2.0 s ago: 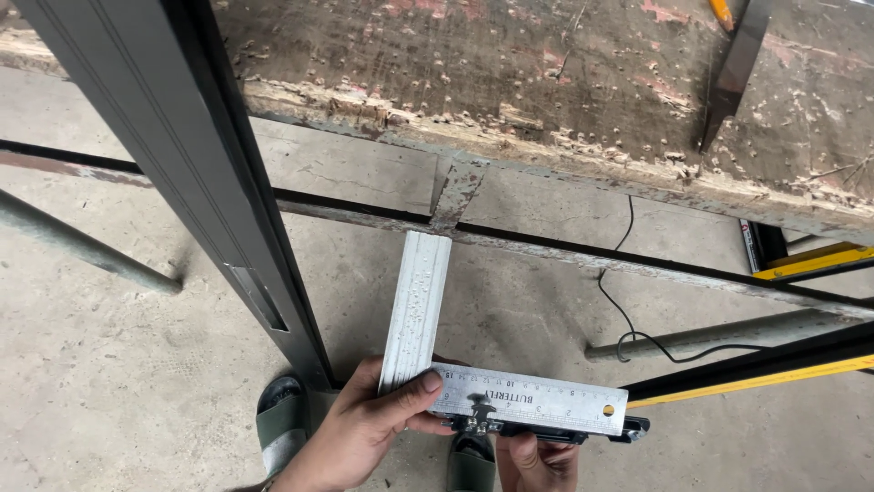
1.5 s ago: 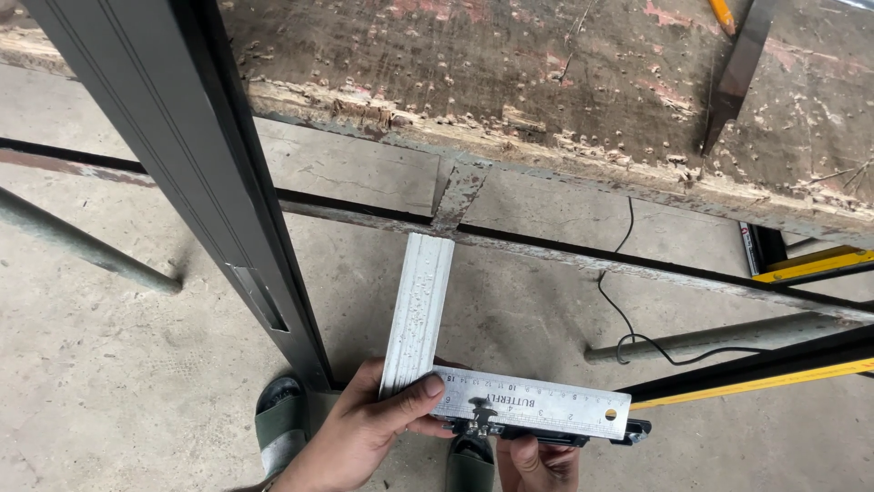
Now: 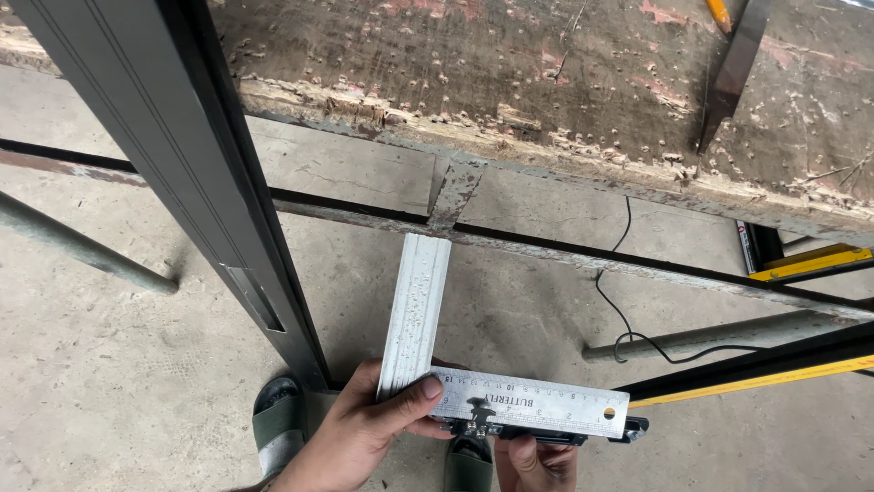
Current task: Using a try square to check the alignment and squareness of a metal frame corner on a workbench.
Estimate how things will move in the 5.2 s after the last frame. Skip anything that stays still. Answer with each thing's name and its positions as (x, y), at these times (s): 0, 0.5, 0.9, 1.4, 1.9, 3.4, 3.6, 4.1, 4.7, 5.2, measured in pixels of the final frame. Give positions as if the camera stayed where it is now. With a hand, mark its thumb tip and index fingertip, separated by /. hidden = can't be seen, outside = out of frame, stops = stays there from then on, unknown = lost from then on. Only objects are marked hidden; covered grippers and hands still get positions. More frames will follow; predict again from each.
silver metal try square: (462, 387) (461, 387) (460, 388) (458, 388) (443, 375) (450, 383) stops
black window latch with metal hook: (544, 433) (544, 434) (543, 436) (540, 432) (529, 423) stops
right hand: (523, 440)/(549, 391) (523, 439)/(552, 385) (521, 439)/(554, 390) (515, 435)/(548, 385) (626, 423)/(550, 395) (604, 400)/(575, 428) (604, 398)/(563, 412) (602, 397)/(558, 410) (601, 396)/(557, 410) (608, 388)/(554, 410)

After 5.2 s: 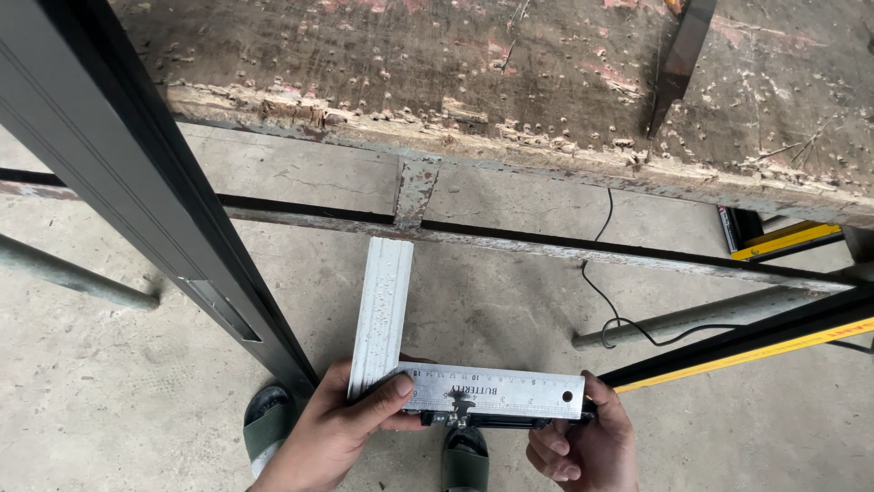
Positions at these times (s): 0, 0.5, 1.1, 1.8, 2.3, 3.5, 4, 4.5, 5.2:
left hand: (405, 385)/(406, 375) (402, 383)/(407, 369) (407, 387)/(418, 381) (410, 390)/(418, 383) (411, 387)/(428, 381) (413, 385)/(430, 380) (412, 386)/(429, 378) (409, 385)/(420, 378) (406, 387)/(410, 375)
right hand: (589, 375)/(537, 401) (535, 439)/(527, 415) (490, 434)/(489, 399) (476, 436)/(470, 408) (482, 426)/(476, 396) (483, 420)/(496, 380) (485, 420)/(506, 373) (481, 416)/(496, 372) (485, 419)/(498, 376)

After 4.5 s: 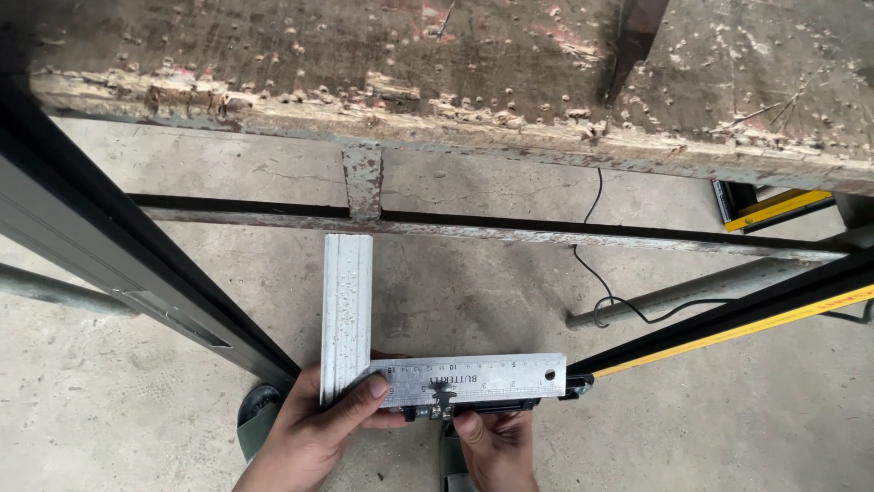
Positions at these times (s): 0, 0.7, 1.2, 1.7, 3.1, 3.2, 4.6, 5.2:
left hand: (383, 385)/(397, 376) (381, 386)/(387, 373) (383, 387)/(390, 374) (384, 387)/(392, 377) (396, 389)/(413, 381) stops
right hand: (461, 412)/(477, 365) (465, 414)/(478, 369) (466, 416)/(492, 368) (468, 420)/(498, 384) (484, 418)/(507, 370) (484, 418)/(508, 370) (480, 414)/(495, 368) (480, 414)/(490, 369)

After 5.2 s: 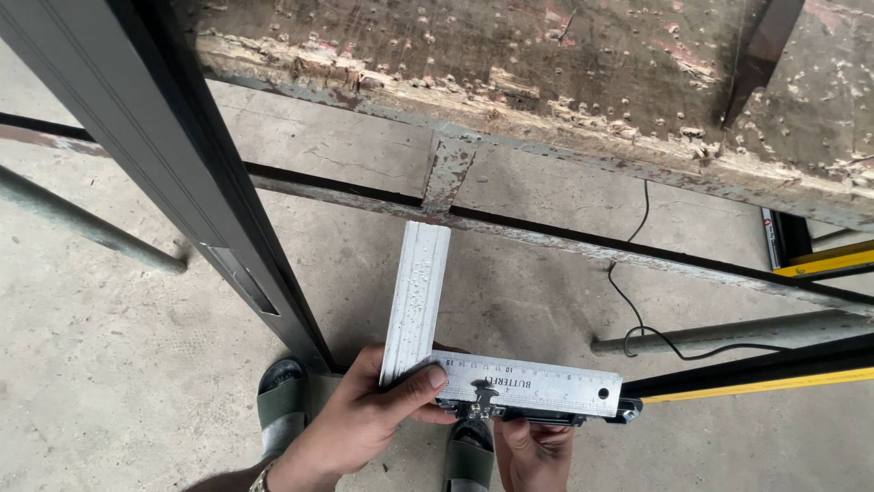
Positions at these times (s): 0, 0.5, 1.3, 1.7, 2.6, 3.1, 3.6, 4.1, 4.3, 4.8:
silver metal try square: (462, 372) (461, 370) (456, 370) (457, 369) (460, 374) (446, 381) (450, 382) stops
left hand: (440, 376)/(454, 371) (441, 376)/(452, 368) (436, 374)/(441, 374) (439, 373)/(448, 368) (440, 378)/(444, 376) (427, 391)/(447, 380) (430, 393)/(445, 378) stops
right hand: (513, 418)/(527, 376) (511, 419)/(535, 378) (501, 415)/(535, 372) (501, 415)/(533, 380) (513, 417)/(531, 375) (497, 429)/(519, 381) stops

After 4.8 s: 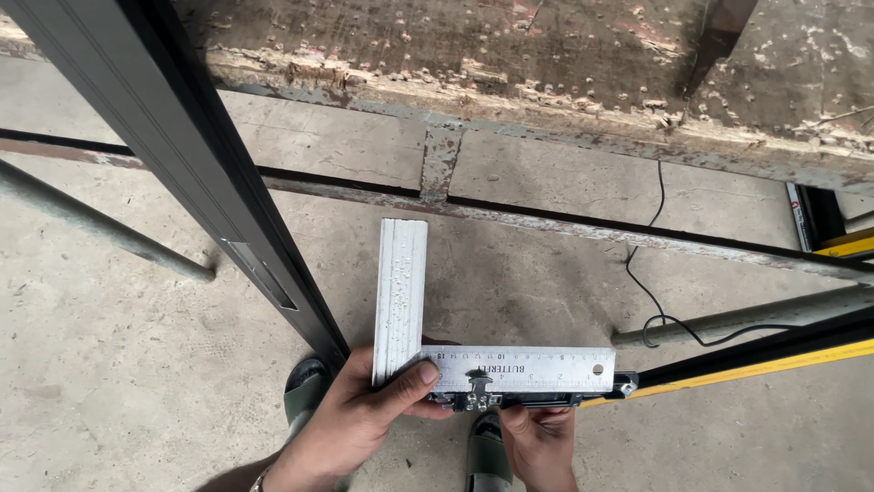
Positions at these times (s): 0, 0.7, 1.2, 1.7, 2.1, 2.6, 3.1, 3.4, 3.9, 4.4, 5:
silver metal try square: (453, 362) (450, 356) (466, 345) stops
black window latch with metal hook: (533, 399) (532, 393) (538, 382) stops
left hand: (433, 371)/(454, 358) (429, 365)/(445, 356) (447, 349)/(460, 346) (447, 355)/(458, 349) stops
right hand: (508, 408)/(525, 366) (509, 401)/(528, 358) (517, 386)/(530, 348) (516, 389)/(529, 350) stops

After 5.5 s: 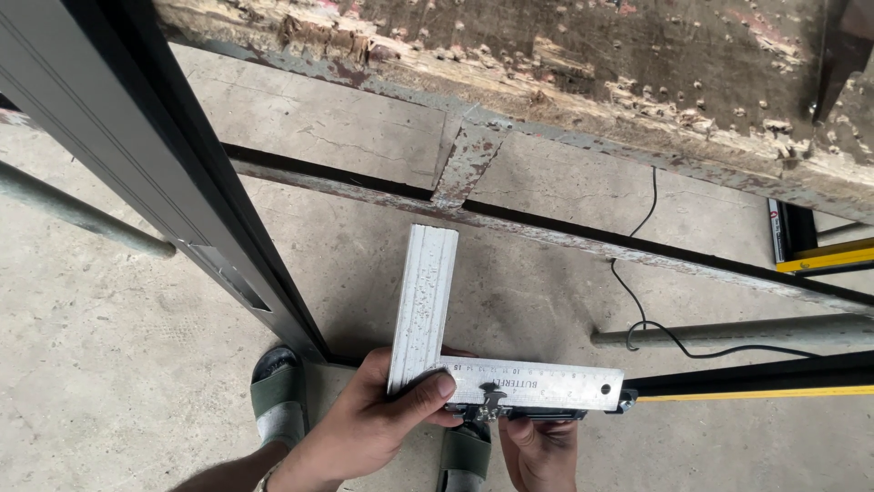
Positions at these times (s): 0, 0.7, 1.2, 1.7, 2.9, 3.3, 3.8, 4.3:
black window latch with metal hook: (539, 413) (539, 413) (539, 414) (539, 412) (540, 412) (559, 407) stops
right hand: (515, 417)/(525, 375) (512, 416)/(528, 374) (512, 417)/(528, 376) (513, 416)/(527, 374) (518, 416)/(534, 373) (540, 414)/(565, 362) stops

